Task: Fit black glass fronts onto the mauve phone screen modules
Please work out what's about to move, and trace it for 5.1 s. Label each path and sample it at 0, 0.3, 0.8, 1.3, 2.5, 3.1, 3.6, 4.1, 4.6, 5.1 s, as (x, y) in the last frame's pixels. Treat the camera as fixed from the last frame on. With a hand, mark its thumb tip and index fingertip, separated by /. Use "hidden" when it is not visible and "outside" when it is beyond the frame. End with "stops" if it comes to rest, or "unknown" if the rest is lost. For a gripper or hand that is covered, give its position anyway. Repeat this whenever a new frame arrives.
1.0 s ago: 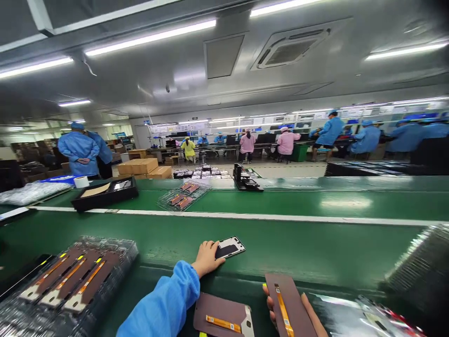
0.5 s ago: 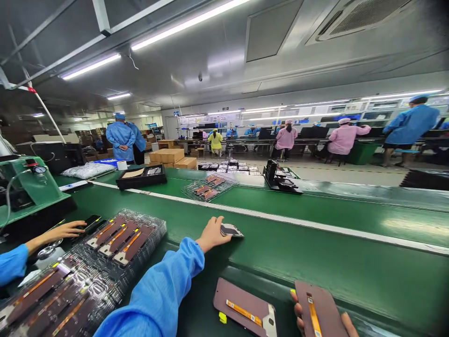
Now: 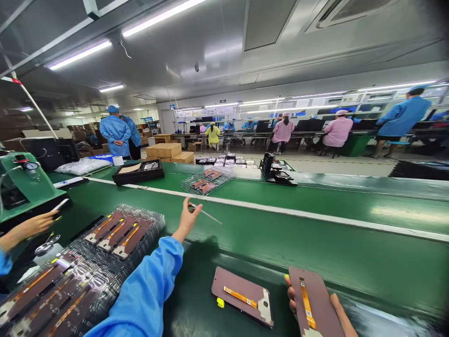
white and black phone frame: (205, 213) (213, 241) (218, 300) (222, 305) (231, 297) (230, 297) (229, 298) (229, 299) (227, 299) (226, 296)
mauve-backed black phone screen: (314, 303) (319, 315) (327, 321) (318, 317) (242, 313) (240, 312) (241, 316) (245, 324) (242, 325) (241, 322)
left hand: (198, 204)/(196, 199) (189, 218)/(203, 220) (204, 248)/(234, 263) (204, 250)/(232, 259) (231, 329)/(243, 276) (231, 329)/(242, 274) (233, 328)/(243, 275) (232, 336)/(245, 277) outside/(242, 276) (230, 333)/(245, 276)
right hand: (313, 295)/(297, 282) (317, 294)/(298, 280) (334, 296)/(300, 281) (325, 293)/(300, 280) outside/(242, 295) outside/(240, 296) outside/(240, 296) outside/(242, 296) outside/(240, 297) outside/(237, 292)

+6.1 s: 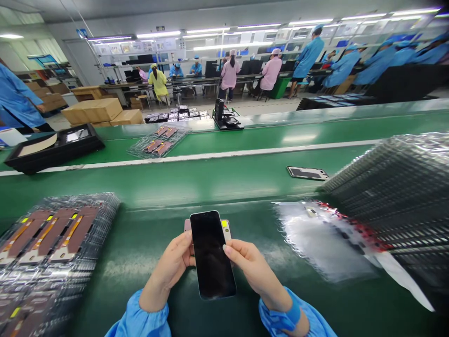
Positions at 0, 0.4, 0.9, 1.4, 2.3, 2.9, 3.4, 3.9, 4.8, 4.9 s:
white and black phone frame: (213, 255) (208, 241) (205, 225) (212, 216) (187, 227) (161, 184) stops
mauve-backed black phone screen: (213, 255) (208, 241) (205, 225) (212, 216) (187, 227) (161, 184) stops
white and black phone frame: (307, 173) (307, 173) (307, 173) (307, 173) (307, 173) (307, 173) (307, 173) (300, 150) (204, 257) (202, 256)
mauve-backed black phone screen: (226, 230) (226, 230) (226, 230) (226, 230) (226, 230) (206, 231) (252, 211) (254, 218) (222, 238) (220, 239)
left hand: (195, 235)/(206, 234) (199, 237)/(207, 233) (196, 235)/(205, 243) (208, 249)/(200, 261) (177, 204)/(178, 202) (164, 171)/(157, 167) (233, 174)/(232, 166) (226, 171)/(220, 161) (183, 255)/(186, 218) (183, 256)/(187, 218)
right hand: (223, 246)/(221, 259) (224, 244)/(211, 242) (223, 248)/(213, 242) (230, 238)/(216, 235) (216, 246)/(207, 238) (212, 244)/(200, 236) (250, 212)/(243, 204) (259, 200)/(233, 208) (228, 265)/(221, 231) (225, 267)/(218, 233)

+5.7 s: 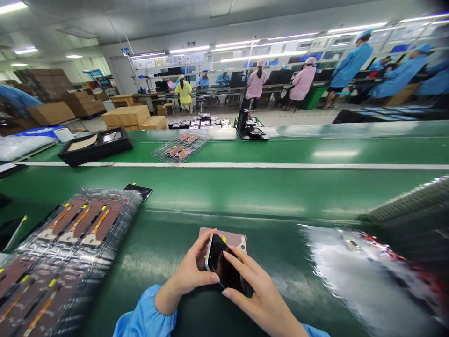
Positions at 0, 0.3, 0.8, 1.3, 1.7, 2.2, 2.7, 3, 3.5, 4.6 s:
white and black phone frame: (210, 255) (208, 255) (209, 255) (211, 254) (217, 253) (222, 252) (238, 260) (236, 261) (239, 245) (237, 225)
mauve-backed black phone screen: (226, 265) (224, 265) (224, 266) (227, 266) (231, 266) (235, 266) (232, 264) (231, 265) (236, 248) (235, 226)
left hand: (217, 283)/(215, 232) (216, 287)/(216, 233) (216, 287)/(216, 233) (217, 290)/(216, 234) (217, 293)/(217, 234) (216, 297)/(217, 236) (206, 242)/(217, 238) (203, 236)/(216, 239) (218, 255)/(226, 249) (222, 260)/(215, 273)
right hand: (226, 289)/(224, 254) (226, 290)/(224, 254) (225, 291)/(224, 256) (225, 292)/(224, 256) (226, 295)/(225, 258) (226, 297)/(224, 258) (236, 275)/(232, 242) (236, 266)/(223, 264) (244, 254)/(232, 253) (243, 253)/(231, 252)

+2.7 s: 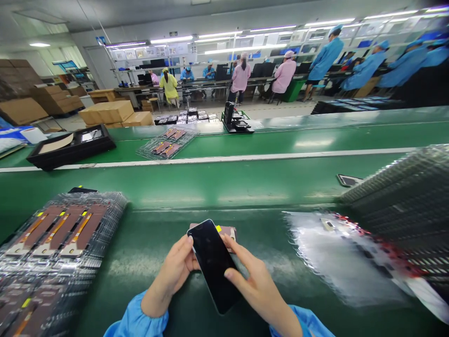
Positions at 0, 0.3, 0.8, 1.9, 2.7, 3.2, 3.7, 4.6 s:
white and black phone frame: (214, 265) (213, 266) (216, 248) (216, 225) (136, 194) stops
mauve-backed black phone screen: (214, 265) (213, 266) (216, 248) (216, 225) (136, 194) stops
mauve-backed black phone screen: (83, 229) (83, 229) (83, 229) (83, 229) (83, 229) (85, 231) (161, 229) (225, 282)
left hand: (194, 240)/(205, 235) (190, 234)/(205, 236) (206, 252)/(214, 245) (211, 256)/(205, 270) (160, 179)/(157, 177) (85, 227)/(75, 227) (155, 226)/(159, 228) (226, 267)/(232, 262)
right hand: (224, 270)/(219, 237) (224, 261)/(212, 260) (232, 248)/(221, 248) (230, 248)/(219, 247) unknown

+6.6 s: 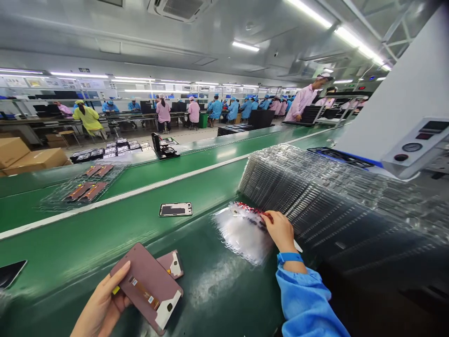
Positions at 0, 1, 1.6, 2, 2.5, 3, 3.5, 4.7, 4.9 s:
white and black phone frame: (175, 210) (160, 219) (106, 246) (126, 330) outside (121, 325) (125, 326) (135, 327) (134, 328)
mauve-backed black phone screen: (147, 286) (203, 254) (201, 258) (196, 273) (170, 292) (166, 312) (165, 316) (166, 320) (166, 322)
left hand: (136, 266)/(137, 259) (153, 216)/(151, 209) (88, 246)/(85, 240) outside/(117, 284) outside/(132, 287) outside/(141, 285) outside/(142, 285) outside/(144, 288) outside/(143, 288)
right hand: (264, 214)/(264, 215) (204, 230)/(183, 244) (208, 238)/(185, 248) (202, 292)/(186, 252) outside/(165, 288) outside/(157, 301) outside/(155, 303) outside/(152, 308) outside/(151, 308)

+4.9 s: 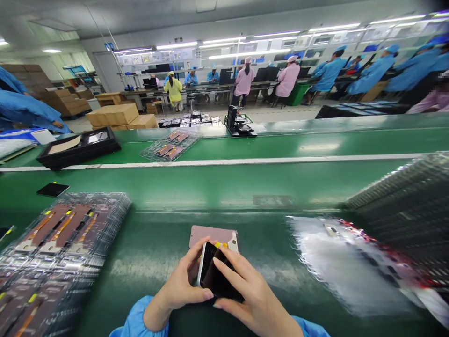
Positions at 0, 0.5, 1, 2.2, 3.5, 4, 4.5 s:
white and black phone frame: (202, 265) (218, 273) (216, 260) (220, 236) (117, 212) stops
mauve-backed black phone screen: (220, 274) (218, 273) (216, 260) (220, 236) (117, 212) stops
mauve-backed black phone screen: (62, 228) (62, 228) (62, 228) (62, 228) (52, 236) (44, 244) (204, 277)
left hand: (208, 298)/(208, 239) (196, 250)/(205, 234) (196, 243)/(211, 245) (214, 266)/(208, 279) (67, 226)/(58, 226) (65, 225)/(55, 225) (202, 263)/(208, 258)
right hand: (218, 303)/(216, 260) (224, 303)/(223, 247) (232, 267)/(221, 264) (238, 267)/(227, 240) unknown

